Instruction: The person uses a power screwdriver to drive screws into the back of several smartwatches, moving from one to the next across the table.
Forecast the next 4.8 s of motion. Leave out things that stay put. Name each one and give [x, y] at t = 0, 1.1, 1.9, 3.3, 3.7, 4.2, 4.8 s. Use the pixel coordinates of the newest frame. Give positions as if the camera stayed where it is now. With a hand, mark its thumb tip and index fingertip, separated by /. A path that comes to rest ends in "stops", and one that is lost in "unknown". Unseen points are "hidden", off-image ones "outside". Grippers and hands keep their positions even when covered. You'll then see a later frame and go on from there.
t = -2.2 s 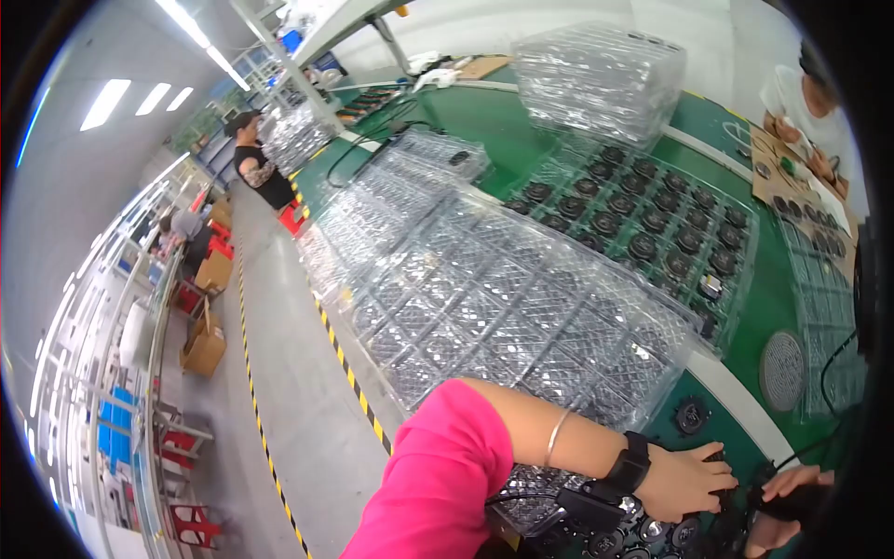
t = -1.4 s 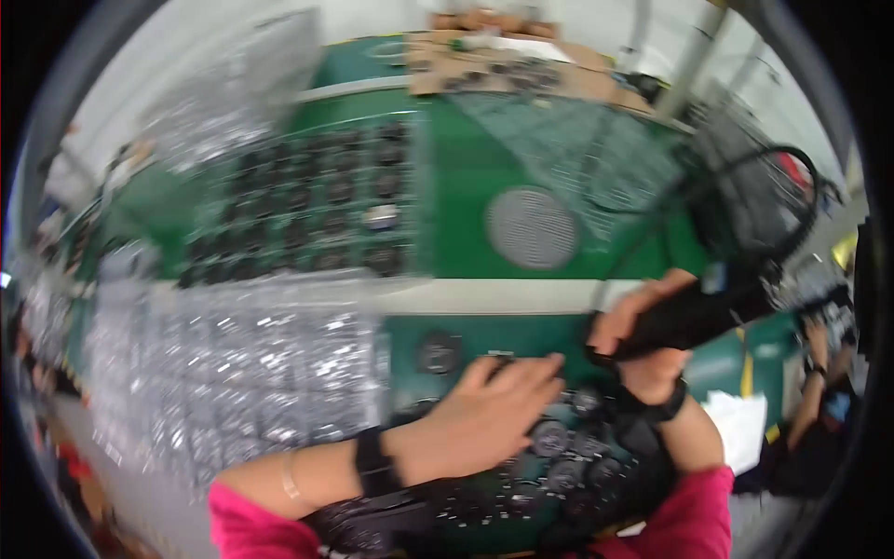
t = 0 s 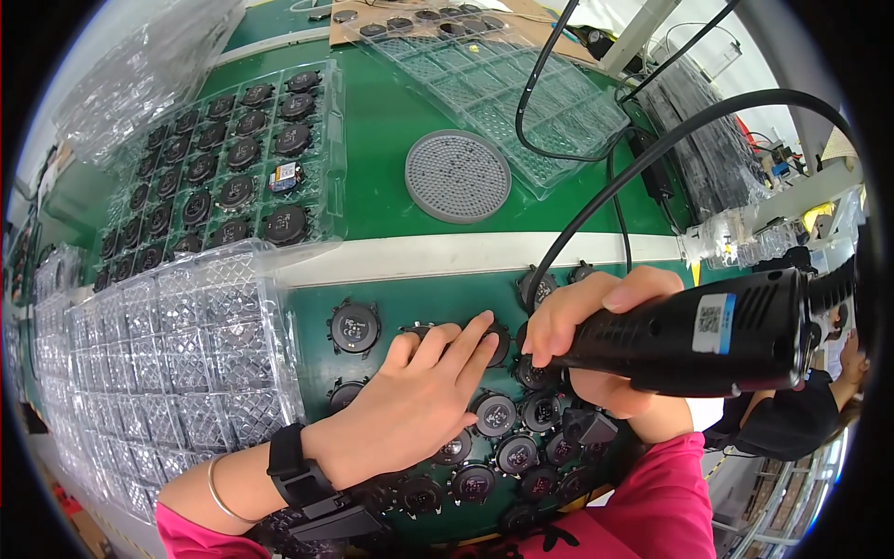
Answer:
black corded power screwdriver: [684, 340] [669, 373] [682, 296] [712, 226] [736, 319] [720, 324] [714, 329]
black round smartwatch: [489, 344] [492, 343] [490, 341] hidden [464, 334] stops
left hand: [466, 419]/[483, 339] [468, 417]/[483, 339] [468, 416]/[487, 339] [457, 424]/[476, 338] [498, 436]/[542, 383] [495, 424]/[541, 381] [498, 420]/[544, 384]
right hand: [624, 442]/[601, 291] [630, 456]/[598, 325] [681, 414]/[632, 255] [725, 285]/[657, 170] [742, 378]/[693, 250] [712, 422]/[681, 270] [730, 428]/[710, 275]

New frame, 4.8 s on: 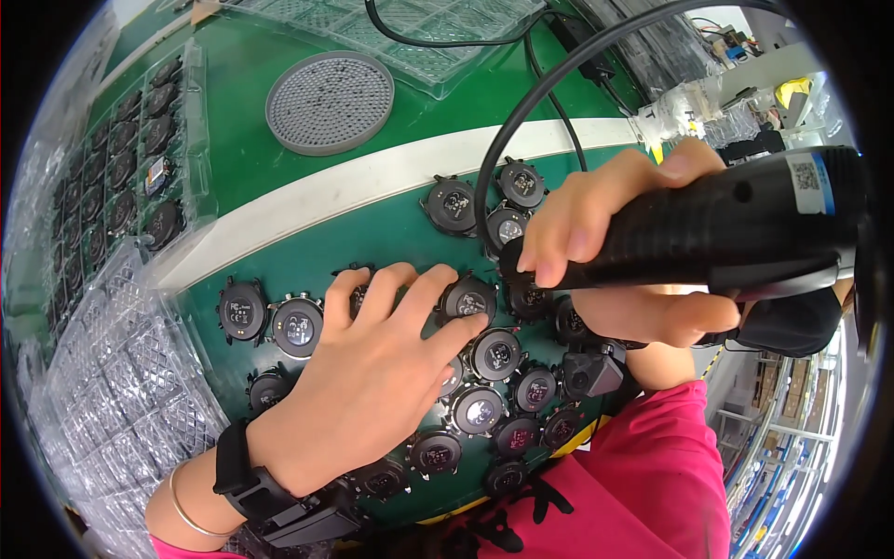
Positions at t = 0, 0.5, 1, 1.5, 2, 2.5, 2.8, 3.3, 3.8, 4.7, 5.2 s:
black corded power screwdriver: [691, 235] [686, 226] [686, 266] [691, 256] [677, 281] [681, 298] [668, 315] [687, 292] [723, 172] [680, 186] [680, 183]
black round smartwatch: [468, 303] [464, 301] [466, 298] [456, 291] [456, 289] [457, 283] [455, 283] [452, 283] [532, 296] stops
silver-rimmed round smartwatch: [507, 229] [507, 229] [507, 229] [507, 229] [507, 229] [507, 229] [507, 229] [507, 229] [513, 233] [491, 252] [491, 256]
left hand: [437, 375]/[479, 325] [435, 368]/[467, 321] [434, 364]/[469, 319] [425, 352]/[458, 298] [422, 349]/[458, 294] [431, 351]/[458, 285] [429, 349]/[456, 284] [428, 349]/[450, 284] [473, 330]/[491, 261] [441, 354]/[472, 280] [446, 351]/[474, 281]
right hand: [730, 377]/[670, 152] [718, 394]/[642, 159] [699, 427]/[639, 200] [726, 417]/[653, 184] [677, 437]/[623, 214] [692, 458]/[660, 239] [668, 463]/[630, 245] [720, 443]/[687, 211] [786, 264]/[684, 82] [751, 316]/[659, 97] [748, 313]/[674, 107]

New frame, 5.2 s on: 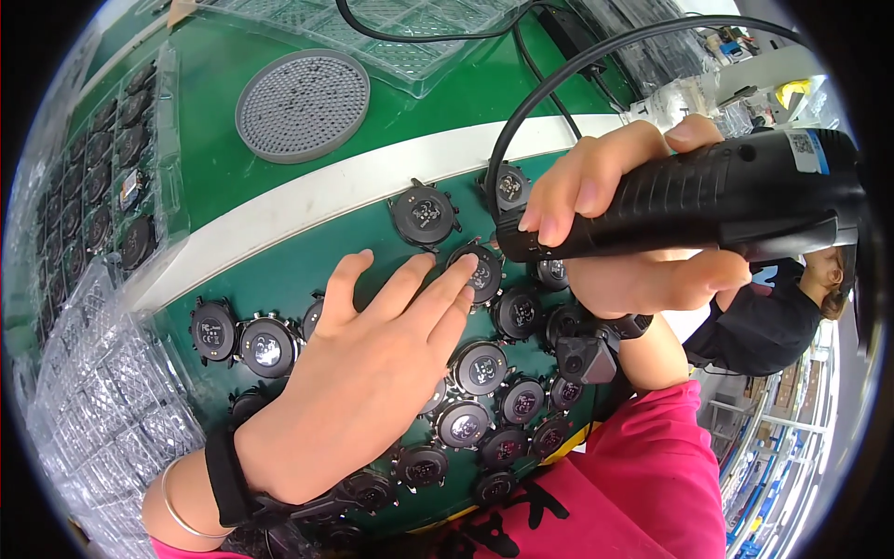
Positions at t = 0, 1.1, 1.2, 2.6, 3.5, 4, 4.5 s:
black corded power screwdriver: [684, 203] [683, 214] [684, 211] hidden [690, 237] [690, 265] [679, 143]
silver-rimmed round smartwatch: [474, 273] [474, 275] [475, 275] [454, 268] [451, 267] [450, 266] [458, 295]
left hand: [429, 368]/[457, 296] [418, 355]/[457, 293] [418, 355]/[456, 294] [432, 360]/[469, 278] [440, 363]/[454, 274] [438, 358]/[453, 277] [440, 354]/[471, 278]
right hand: [749, 343]/[681, 116] [730, 365]/[672, 114] [732, 367]/[674, 114] unknown

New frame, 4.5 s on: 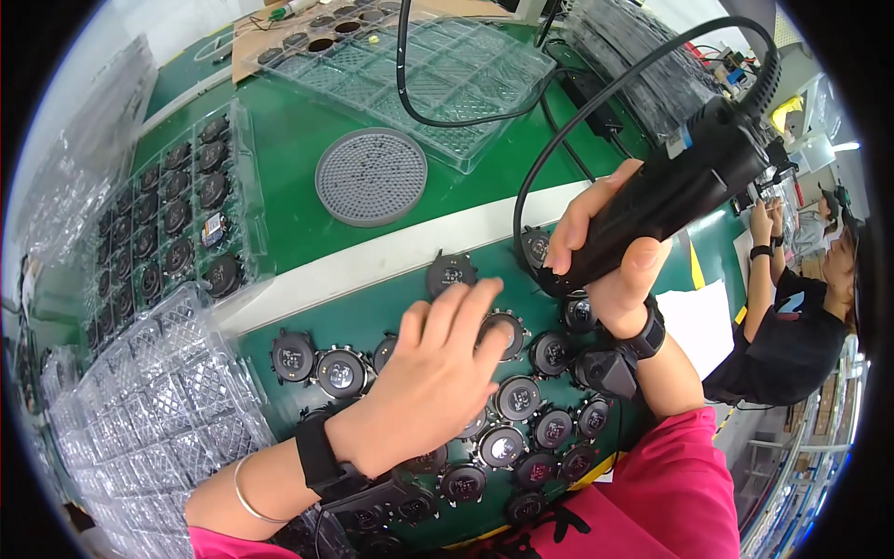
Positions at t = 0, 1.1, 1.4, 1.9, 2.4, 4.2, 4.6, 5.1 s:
silver-rimmed round smartwatch: [500, 335] [518, 351] stops
black round smartwatch: [451, 277] [482, 307] [482, 304] [489, 302] [494, 301] [491, 294] [497, 300] [500, 304]
left hand: [485, 387]/[511, 322] [485, 374]/[502, 322] [477, 368]/[499, 323] [483, 371]/[505, 318] [487, 381]/[506, 314] [480, 371]/[493, 305] [476, 378]/[504, 309] [478, 381]/[507, 312]

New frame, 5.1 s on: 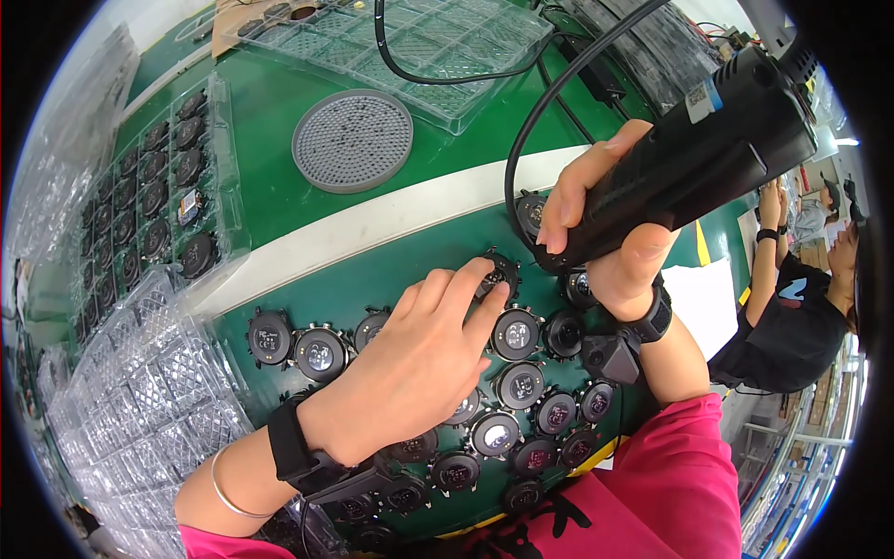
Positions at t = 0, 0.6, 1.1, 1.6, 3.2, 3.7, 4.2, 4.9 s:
black corded power screwdriver: hidden [676, 164] [676, 165] [676, 165] [675, 166] [675, 166] [682, 199] [690, 252]
black round smartwatch: [494, 278] [487, 270] [493, 280] [485, 286] [483, 292] [491, 293] [484, 293] [493, 293]
left hand: [472, 362]/[503, 287] [467, 349]/[488, 285] [470, 353]/[494, 296] [467, 340]/[484, 300] [467, 339]/[483, 302] [472, 345]/[494, 302] [463, 342]/[485, 297] [464, 349]/[493, 298]

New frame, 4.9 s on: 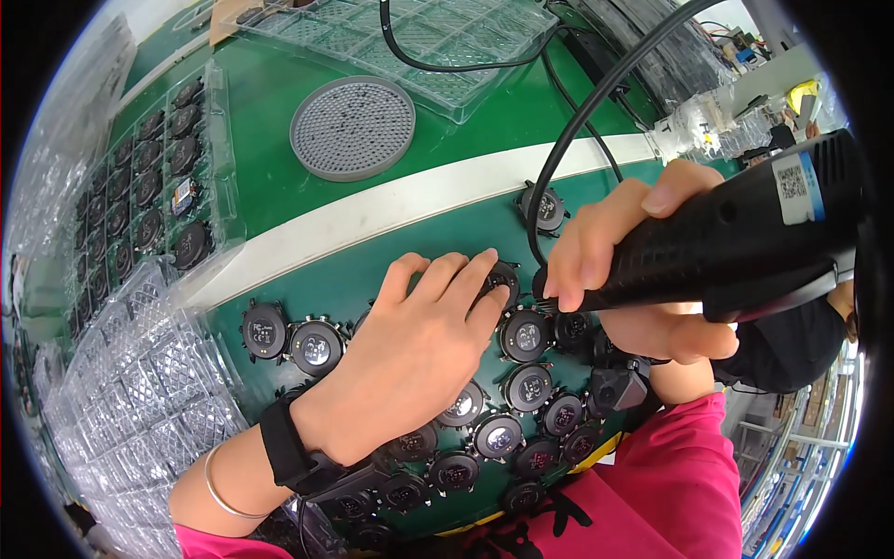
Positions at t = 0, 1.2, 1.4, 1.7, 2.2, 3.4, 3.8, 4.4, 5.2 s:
black corded power screwdriver: [705, 245] [701, 211] [686, 178] [670, 189] [666, 195] [661, 203] [662, 208] [682, 202] [699, 267]
black round smartwatch: [496, 285] [488, 284] [492, 284] [485, 287] hidden hidden hidden hidden [472, 295]
left hand: [466, 343]/[496, 290] [463, 335]/[488, 286] [477, 336]/[502, 295] [471, 338]/[497, 305] [468, 330]/[481, 298] [455, 332]/[460, 303] [456, 329]/[460, 291] [464, 338]/[480, 303] [461, 330]/[483, 294]
right hand: [730, 406]/[657, 197] [709, 315]/[622, 158] [694, 272]/[613, 150] [667, 276]/[603, 174] [654, 289]/[596, 180] [641, 302]/[586, 185] [637, 315]/[582, 188] [652, 304]/[603, 174] [680, 402]/[632, 229]

